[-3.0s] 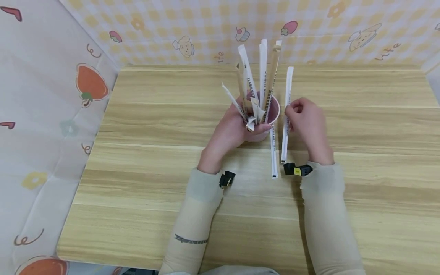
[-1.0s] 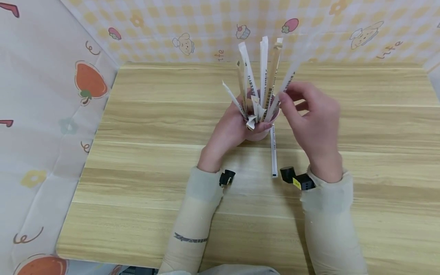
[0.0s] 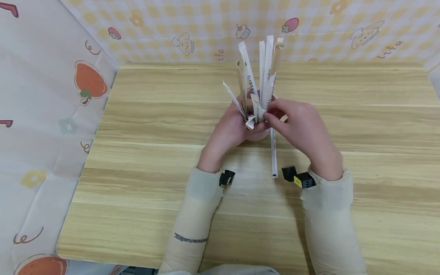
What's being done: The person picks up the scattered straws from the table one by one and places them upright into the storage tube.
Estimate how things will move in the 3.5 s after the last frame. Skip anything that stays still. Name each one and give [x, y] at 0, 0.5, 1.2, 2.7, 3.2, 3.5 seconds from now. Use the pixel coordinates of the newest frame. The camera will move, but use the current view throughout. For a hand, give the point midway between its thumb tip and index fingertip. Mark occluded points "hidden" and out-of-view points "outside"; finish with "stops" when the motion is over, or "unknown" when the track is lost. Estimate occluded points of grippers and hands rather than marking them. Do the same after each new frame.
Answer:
white paper-wrapped straw: [269, 96] [270, 87] stops
white paper-wrapped straw: [273, 136] [273, 136] [273, 136] [281, 132] [296, 100] hidden
right hand: [263, 114] [274, 107] [280, 113] [279, 129] [295, 100] unknown

